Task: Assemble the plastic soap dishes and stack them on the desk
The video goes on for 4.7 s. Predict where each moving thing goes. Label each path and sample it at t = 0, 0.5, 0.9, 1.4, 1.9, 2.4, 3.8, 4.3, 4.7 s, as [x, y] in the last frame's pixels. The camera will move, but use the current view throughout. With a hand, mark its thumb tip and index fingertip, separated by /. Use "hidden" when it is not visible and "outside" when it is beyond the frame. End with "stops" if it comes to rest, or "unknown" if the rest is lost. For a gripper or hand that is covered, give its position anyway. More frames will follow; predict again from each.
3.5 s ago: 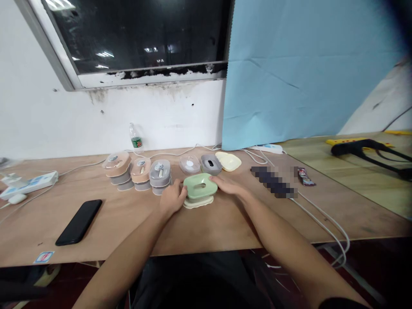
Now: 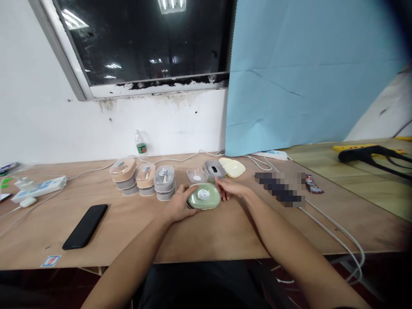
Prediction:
green soap dish body: [204, 197] [146, 162] [144, 170] stops
clear plastic lid: [204, 194] [145, 159] [144, 164] stops
gray soap dish body: [214, 169] [214, 169] [214, 169] [214, 169] [214, 169] [214, 169] [213, 168] [212, 161] [201, 181]
cream soap dish base: [232, 167] [232, 167] [232, 167] [232, 165] [230, 163] [199, 180] [204, 201] [204, 206] [204, 206]
left hand: [198, 212]/[199, 185] [155, 173]/[134, 163] [150, 173]/[132, 167] [148, 173]/[135, 167] [176, 185]/[171, 175] [200, 203]/[193, 178] [203, 214]/[203, 199] [201, 205]/[199, 185] [191, 192]/[181, 174]
right hand: [213, 178]/[218, 191] [208, 181]/[215, 189] [223, 168]/[229, 176] [231, 174]/[232, 171] [234, 169]/[235, 169] [213, 176]/[213, 179] [215, 177]/[215, 176] [215, 173]/[222, 170] [213, 178]/[216, 180]

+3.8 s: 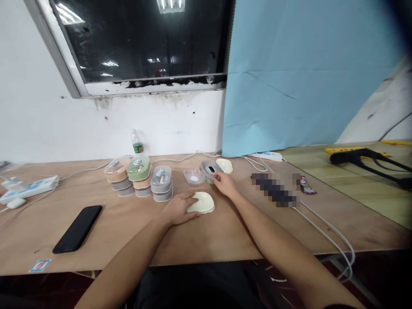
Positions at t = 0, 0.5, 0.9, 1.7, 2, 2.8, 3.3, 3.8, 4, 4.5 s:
gray soap dish body: [210, 169] [209, 161] [198, 182] [198, 199] stops
clear plastic lid: [194, 177] [194, 177] [194, 177] [194, 177] [194, 177] [195, 175] [197, 186] [197, 194] stops
left hand: [200, 215]/[199, 199] [198, 206]/[196, 186] [188, 193]/[178, 174] [187, 191]/[185, 197] [186, 192]/[183, 194] [188, 193]/[184, 190] [184, 188]/[178, 178] [191, 200]/[187, 189] [188, 198]/[188, 188] [194, 211]/[190, 187]
right hand: [212, 178]/[212, 177] [212, 174]/[219, 171] [210, 179]/[213, 181] [202, 188]/[204, 191] [202, 189]/[206, 192] [201, 182]/[206, 179] [206, 177]/[212, 185] [204, 188]/[214, 200] [203, 189]/[214, 200] [204, 185]/[212, 195]

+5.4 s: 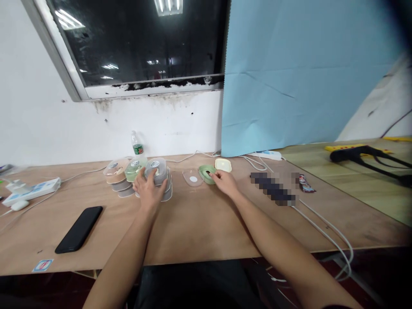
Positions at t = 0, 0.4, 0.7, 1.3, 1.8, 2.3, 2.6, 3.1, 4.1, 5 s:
green soap dish body: [207, 173] [207, 173] [207, 173] [207, 173] [207, 173] [201, 177] [201, 175] [194, 192] [198, 198] [204, 194]
cream soap dish base: [223, 165] [223, 165] [223, 165] [219, 172] [204, 172] [198, 204] [198, 206] [198, 206] [198, 206] [205, 204]
left hand: [166, 180]/[156, 170] [172, 184]/[166, 175] [196, 207]/[197, 199] [193, 206]/[192, 199] [190, 197]/[184, 180] [189, 202]/[189, 195] [189, 201]/[188, 191] [188, 195]/[182, 180] [188, 195]/[187, 191] [194, 193]/[189, 181]
right hand: [211, 173]/[215, 180] [228, 172]/[224, 169] [226, 176]/[222, 170] [217, 182]/[223, 181] [219, 167]/[217, 172] [204, 185]/[205, 182] [206, 187]/[209, 183] [202, 183]/[208, 191] [204, 195]/[214, 198] [208, 188]/[216, 195]

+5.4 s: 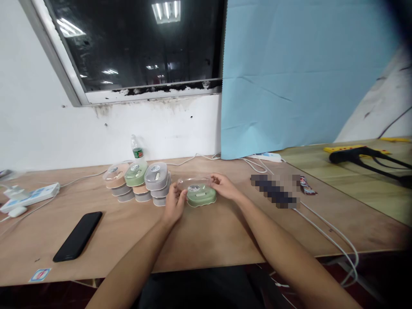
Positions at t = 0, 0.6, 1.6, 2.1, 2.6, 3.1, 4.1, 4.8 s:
green soap dish body: [202, 196] [202, 196] [199, 193] [198, 193] [196, 190] [187, 196] [183, 190] [183, 190]
clear plastic lid: [195, 184] [197, 185] [198, 187] [198, 187] [194, 185] [185, 189] [183, 184] [183, 184]
left hand: [185, 190]/[181, 182] [192, 193]/[183, 182] [193, 200]/[187, 199] [191, 198]/[186, 201] [186, 196]/[182, 186] [189, 196]/[185, 186] [198, 212]/[197, 206] [198, 211]/[196, 197]
right hand: [208, 184]/[205, 179] [208, 178]/[212, 184] [207, 183]/[216, 190] [207, 183]/[213, 190] [207, 183]/[203, 179] [194, 194]/[203, 201] [197, 205]/[198, 207] [195, 204]/[194, 204]

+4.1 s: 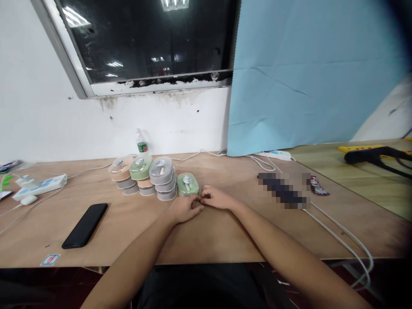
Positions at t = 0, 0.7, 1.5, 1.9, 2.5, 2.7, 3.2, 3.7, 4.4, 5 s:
green soap dish body: [187, 185] [187, 185] [187, 185] [187, 185] [187, 185] [186, 184] [197, 192] stops
clear plastic lid: [187, 180] [187, 180] [187, 180] [187, 180] [187, 180] [186, 178] [199, 181] [215, 169] [219, 165] [201, 161]
left hand: [202, 208]/[202, 202] [202, 207]/[201, 193] [187, 207]/[188, 203] [187, 210]/[189, 205] [186, 204]/[188, 201] [186, 202]/[187, 201] [203, 200]/[196, 178] [203, 210]/[199, 191] [202, 210]/[199, 193] [200, 203]/[200, 194]
right hand: [201, 201]/[202, 203] [200, 199]/[199, 200] [202, 190]/[200, 191] [203, 186]/[202, 190] [194, 195]/[195, 172] [190, 196]/[189, 175] [204, 188]/[201, 175] [220, 171]/[221, 177] [216, 179]/[216, 173] [210, 182]/[204, 173]

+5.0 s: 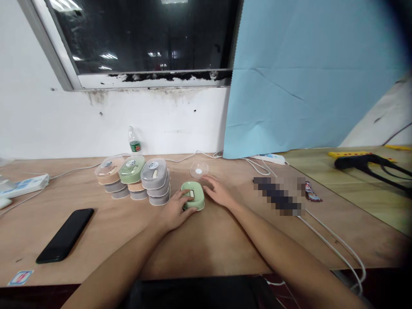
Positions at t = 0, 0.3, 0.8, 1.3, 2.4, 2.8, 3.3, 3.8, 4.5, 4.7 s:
green soap dish body: [192, 195] [193, 190] [189, 186] [191, 187] [200, 202] [202, 202] [201, 202] [207, 191] [207, 170] [206, 169]
cream soap dish base: hidden [193, 189] [199, 188] [216, 167] [212, 175] [210, 172] [202, 169] [220, 168] stops
left hand: [195, 209]/[195, 199] [191, 200]/[192, 194] [185, 194]/[186, 191] [185, 199]/[187, 191] [196, 211]/[199, 203] [198, 214]/[200, 204] [199, 215]/[199, 205] [207, 196]/[205, 193] [209, 162]/[199, 159] [205, 166]/[197, 162]
right hand: [206, 186]/[199, 177] [205, 187]/[200, 179] [205, 190]/[204, 192] [223, 176]/[225, 171] [217, 178]/[219, 175] [214, 179]/[213, 174] [207, 175]/[204, 167] [218, 175]/[220, 173] stops

